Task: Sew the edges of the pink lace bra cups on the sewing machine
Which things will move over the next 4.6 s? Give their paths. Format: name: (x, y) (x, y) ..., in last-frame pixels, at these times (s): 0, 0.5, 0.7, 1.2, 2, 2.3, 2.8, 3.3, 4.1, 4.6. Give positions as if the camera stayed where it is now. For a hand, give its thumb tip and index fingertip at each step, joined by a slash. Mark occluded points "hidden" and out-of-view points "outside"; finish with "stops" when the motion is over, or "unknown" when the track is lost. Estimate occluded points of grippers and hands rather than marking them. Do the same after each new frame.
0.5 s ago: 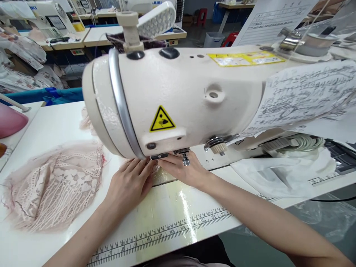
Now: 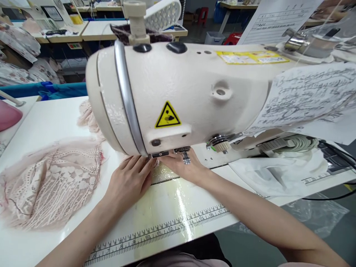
pink lace bra cup: (150, 163) (146, 162) (144, 161) (143, 162) (138, 158) (136, 157) (137, 157) (137, 156) (132, 155) (137, 159)
left hand: (152, 171)/(156, 158) (151, 172)/(156, 159) (149, 171)/(154, 160) (149, 170)/(154, 158) (150, 170)/(155, 157) (150, 170)/(154, 157) (149, 169)/(154, 158) (149, 169)/(154, 156) (149, 158)/(148, 159) (80, 190)/(75, 178)
right hand: (168, 157)/(156, 157) (159, 168)/(157, 161) (156, 172)/(155, 163) (157, 169)/(155, 159) (159, 165)/(157, 154) (159, 165)/(157, 156) (159, 166)/(156, 159) (161, 164)/(156, 153) (165, 157)/(163, 153) unknown

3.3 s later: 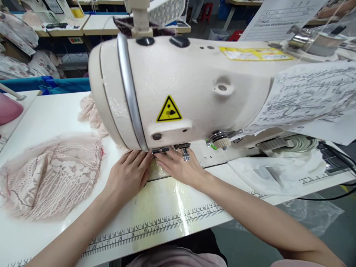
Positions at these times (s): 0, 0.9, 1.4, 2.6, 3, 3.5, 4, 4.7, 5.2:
pink lace bra cup: (53, 177) (53, 177) (54, 176) (150, 192) (148, 184) (144, 184) (142, 181) (140, 175) (147, 166)
left hand: (148, 166)/(153, 152) (148, 154)/(147, 155) (80, 184)/(75, 172) (154, 178)/(160, 161) (151, 166)/(157, 152) (150, 166)/(156, 153) (150, 166)/(158, 151) (119, 213)/(128, 202) (139, 172)/(150, 172)
right hand: (160, 161)/(155, 150) (164, 153)/(162, 150) unknown

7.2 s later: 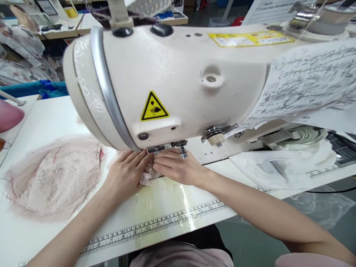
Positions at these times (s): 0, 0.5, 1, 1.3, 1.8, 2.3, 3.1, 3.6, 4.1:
pink lace bra cup: (145, 169) (146, 167) (147, 165) (147, 165) (142, 166) (141, 165) (142, 163) (140, 162) (140, 161)
left hand: (143, 170)/(152, 153) (148, 170)/(153, 152) (148, 169)/(154, 151) (147, 170)/(158, 157) (139, 171)/(154, 157) (139, 171)/(151, 157) (145, 171)/(149, 155) (149, 171)/(153, 155) (148, 169)/(155, 156)
right hand: (161, 161)/(158, 166) (165, 156)/(160, 160) (166, 155)/(160, 156) (168, 154)/(161, 157) (160, 160)/(154, 163) (159, 161)/(155, 165) (164, 159)/(159, 161) (166, 155)/(160, 155) (168, 153)/(159, 151)

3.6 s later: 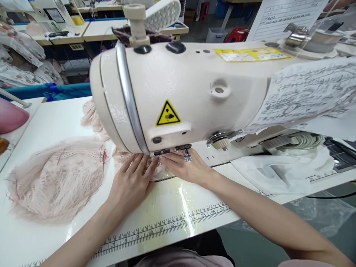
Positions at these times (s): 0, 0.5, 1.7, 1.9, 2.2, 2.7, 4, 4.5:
left hand: (152, 174)/(157, 158) (152, 172)/(159, 159) (146, 177)/(147, 180) (146, 177)/(143, 185) (150, 181)/(152, 175) (150, 179)/(160, 160) (156, 179)/(158, 158) (154, 175)/(159, 157)
right hand: (169, 159)/(163, 158) (171, 156)/(163, 154) (159, 178)/(160, 183) (154, 186)/(155, 181) (155, 186)/(156, 187) (156, 185)/(157, 185) (163, 172)/(162, 176) (166, 164)/(167, 169)

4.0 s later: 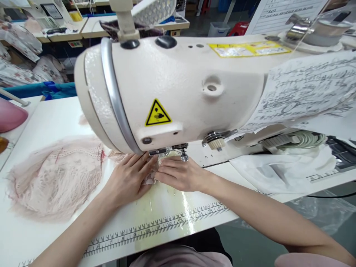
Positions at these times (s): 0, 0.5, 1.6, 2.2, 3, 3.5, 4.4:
pink lace bra cup: (142, 168) (143, 165) (133, 161) (131, 161) (127, 157) stops
left hand: (153, 178)/(156, 157) (152, 175)/(157, 156) (145, 166)/(150, 162) (144, 165)/(151, 158) (149, 167)/(155, 156) (149, 168)/(156, 159) (151, 166)/(154, 155)
right hand: (160, 171)/(159, 175) (163, 164)/(164, 168) (157, 167)/(157, 171) (164, 159)/(156, 163) unknown

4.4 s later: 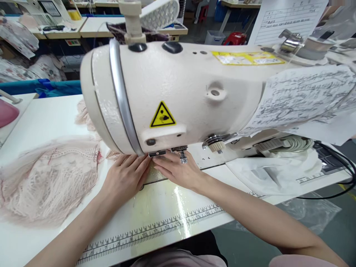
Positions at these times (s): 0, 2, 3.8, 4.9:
pink lace bra cup: (125, 156) hidden (114, 146) (114, 146)
pink lace bra cup: (49, 182) (49, 182) (114, 209) (145, 206)
right hand: (157, 165)/(154, 158) (162, 159)/(161, 152) (162, 156)/(157, 153) (170, 158)/(157, 155)

